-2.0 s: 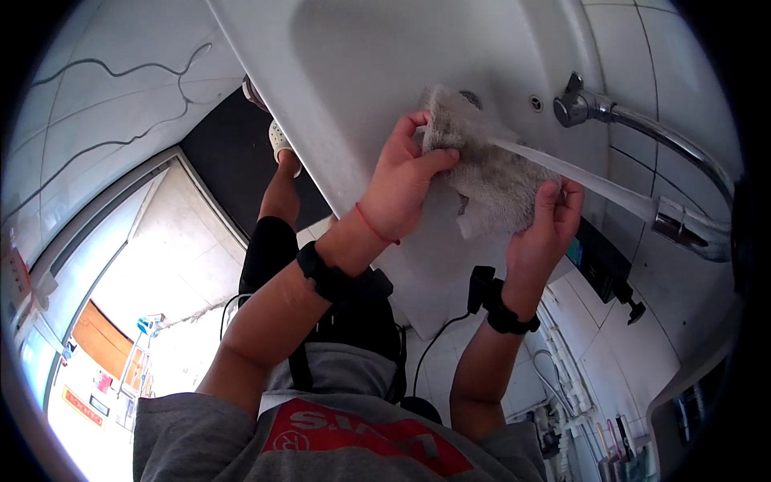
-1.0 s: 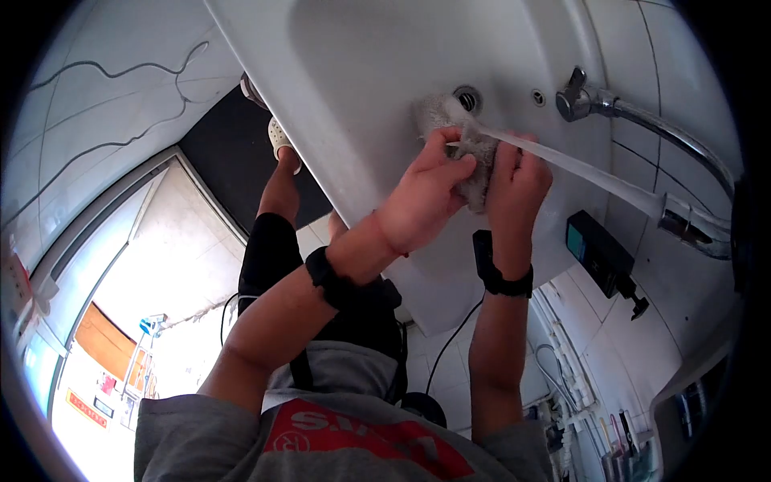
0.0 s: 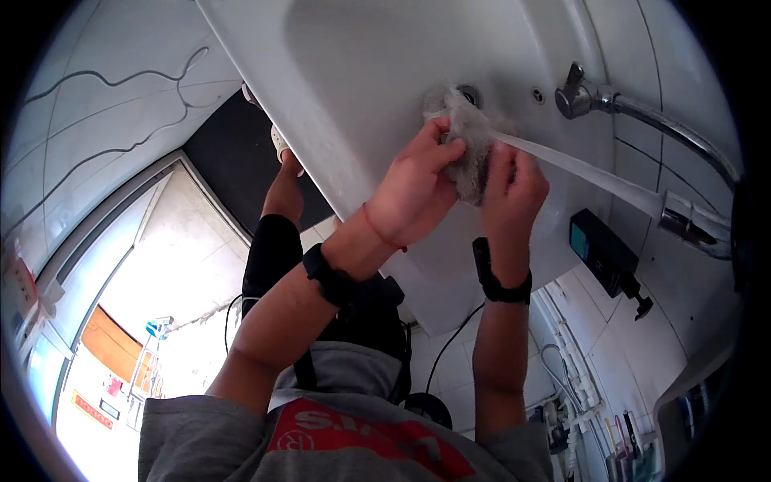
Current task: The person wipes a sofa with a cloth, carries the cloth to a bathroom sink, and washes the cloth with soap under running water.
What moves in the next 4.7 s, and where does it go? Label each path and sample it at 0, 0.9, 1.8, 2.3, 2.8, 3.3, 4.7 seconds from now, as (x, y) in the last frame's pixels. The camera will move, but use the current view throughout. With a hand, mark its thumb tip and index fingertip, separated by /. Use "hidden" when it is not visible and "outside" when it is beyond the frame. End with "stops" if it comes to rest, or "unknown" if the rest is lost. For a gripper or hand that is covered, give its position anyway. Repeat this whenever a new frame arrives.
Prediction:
grey terry cloth: (470, 142) (462, 152) (474, 154) (467, 140) (469, 153) (502, 171) (526, 190)
left hand: (459, 135)/(476, 113) (458, 147)/(469, 126) (449, 131)/(467, 113) (472, 168)/(467, 127) (455, 152)/(468, 132) (487, 152)/(476, 134) (459, 179)/(475, 192)
right hand: (495, 148)/(497, 159) (490, 138)/(494, 146) (525, 162)/(511, 153) (477, 165)/(476, 178) (498, 168)/(496, 155) (498, 195)/(511, 181) (553, 219)/(549, 196)

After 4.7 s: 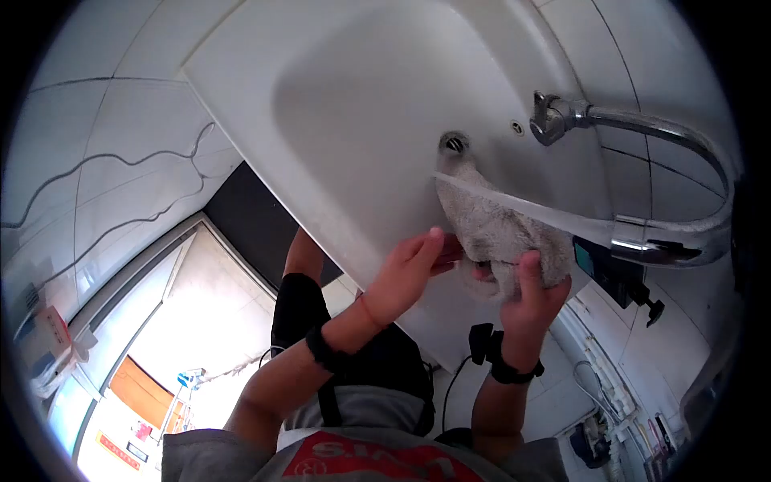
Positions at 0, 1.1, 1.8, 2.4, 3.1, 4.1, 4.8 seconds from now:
grey terry cloth: (504, 231) (490, 223) (498, 237) (504, 235) (496, 224) (471, 199) (457, 215)
left hand: (443, 231)/(463, 238) (495, 223)/(494, 240) (432, 202)/(442, 209) (456, 196)/(463, 190) (479, 177)/(478, 191) (446, 168)/(457, 178) (448, 190)/(455, 201)
right hand: (530, 255)/(529, 232) (511, 225)/(513, 215) (519, 258)/(533, 234) (548, 251)/(550, 226) (531, 221)/(527, 206) (468, 216)/(497, 187) (467, 215)/(468, 207)

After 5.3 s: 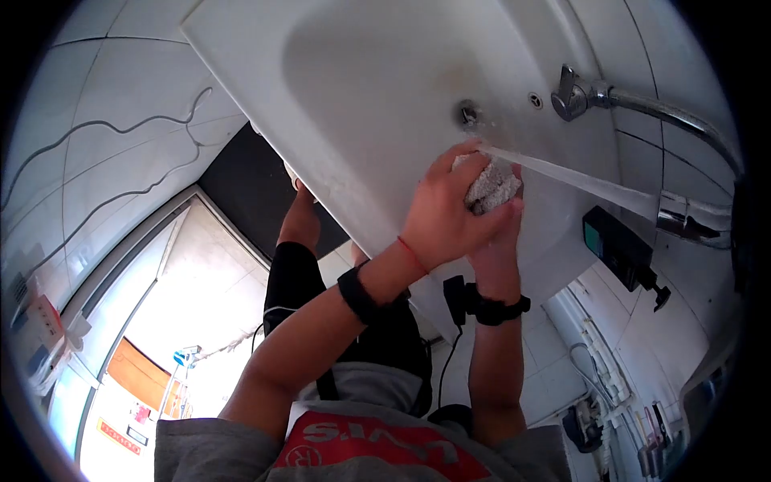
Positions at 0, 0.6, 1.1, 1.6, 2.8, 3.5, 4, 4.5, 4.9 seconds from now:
grey terry cloth: (492, 184) (488, 174) (485, 171) (483, 168) (491, 195) (496, 199) (486, 198) (462, 204) (481, 202)
left hand: (507, 201)/(492, 165) (484, 149)/(490, 131) (499, 170)/(496, 148) (492, 211)/(489, 159) (497, 177)/(488, 166) (515, 169)/(494, 168) (508, 159)/(493, 158) (485, 147)/(490, 167) (502, 139)/(487, 160)
right hand: (518, 180)/(487, 157) (523, 182)/(522, 160) (540, 168)/(513, 149) (513, 181)/(490, 150) (508, 191)/(491, 168) (531, 184)/(494, 170) (527, 176)/(481, 172) (506, 183)/(486, 186) (527, 180)/(507, 166)

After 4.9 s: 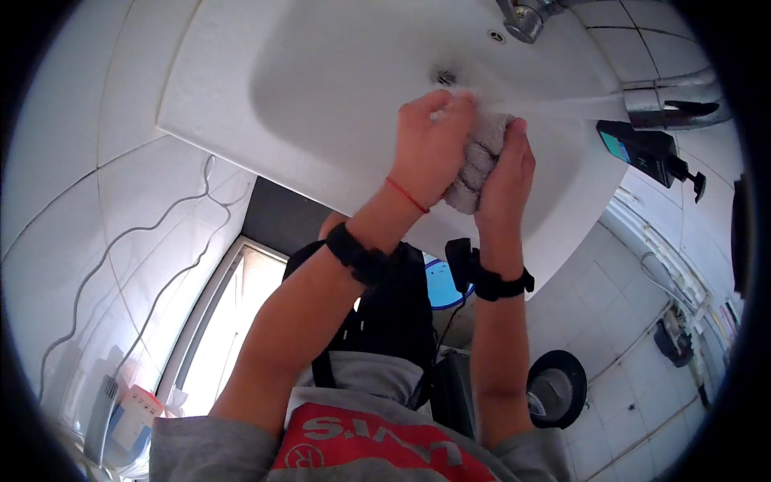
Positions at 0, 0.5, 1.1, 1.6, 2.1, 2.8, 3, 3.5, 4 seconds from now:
grey terry cloth: (477, 159) (479, 150) (464, 147) (427, 171) (446, 196) (499, 195) (516, 224) (620, 269) (632, 276)
left hand: (467, 94)/(465, 119) (501, 160)/(474, 131) (439, 104)/(451, 113) (377, 119)/(421, 113) (385, 165)/(438, 141) (474, 163)/(506, 149) (502, 193)/(545, 184) (638, 288)/(624, 245) (618, 276)/(618, 244)
right hand: (511, 120)/(490, 114) (505, 119)/(474, 113) (495, 127)/(482, 144) (539, 107)/(517, 86) (551, 37)/outside (571, 274)/(562, 267) (591, 284)/(583, 277) (635, 286)/(640, 252) (644, 289)/(662, 269)

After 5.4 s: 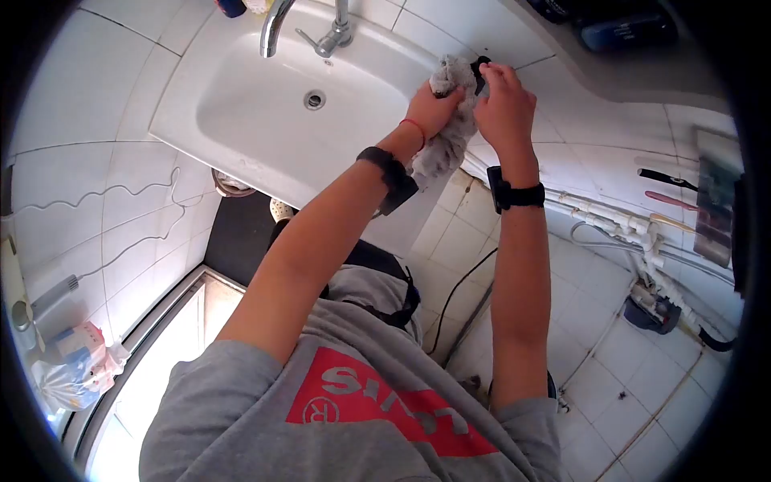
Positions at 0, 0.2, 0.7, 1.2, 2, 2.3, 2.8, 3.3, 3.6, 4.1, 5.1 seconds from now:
grey terry cloth: (449, 123) (449, 124) (449, 124) (395, 154) (324, 150) (328, 144) (295, 160) (281, 157) (275, 160) (265, 164) (278, 142)
left hand: (463, 93)/(456, 85) (467, 99)/(459, 86) (465, 103)/(457, 87) (408, 147)/(409, 129) (299, 145)/(300, 128) (296, 131)/(298, 136) (298, 125)/(303, 143) (284, 132)/(285, 139) (279, 126)/(286, 137) (276, 118)/(288, 132) (280, 110)/(291, 129)
right hand: (489, 94)/(484, 68) (489, 93)/(484, 70) (490, 94)/(485, 64) (457, 138)/(450, 128) (393, 114)/(377, 119) (385, 138)/(383, 140) (311, 130)/(317, 144) (297, 126)/(302, 138) (282, 121)/(288, 135) (267, 133)/(279, 146) (264, 124)/(278, 135)

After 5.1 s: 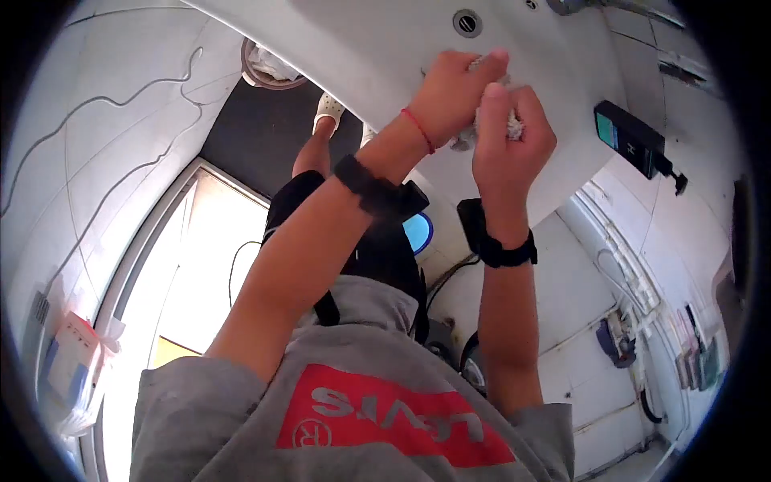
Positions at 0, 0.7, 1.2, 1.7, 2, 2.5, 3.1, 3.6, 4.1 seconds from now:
grey terry cloth: (484, 111) (504, 115) (510, 102) (514, 127) (520, 128) (520, 124) (523, 122) (519, 124) (522, 114)
left hand: (503, 56)/(494, 89) (520, 76)/(512, 91) (523, 71)/(520, 100) (530, 85)/(517, 105) (527, 76)/(525, 110) (546, 101)/(538, 116) (531, 90)/(528, 120) (532, 88)/(525, 113) (526, 85)/(523, 106)
right hand: (495, 80)/(500, 108) (535, 98)/(537, 104) (529, 105)/(525, 115) (531, 101)/(526, 110) (534, 99)/(530, 119) (553, 99)/(545, 106) (542, 105)/(536, 123) (534, 115)/(536, 110) (531, 121)/(523, 134)

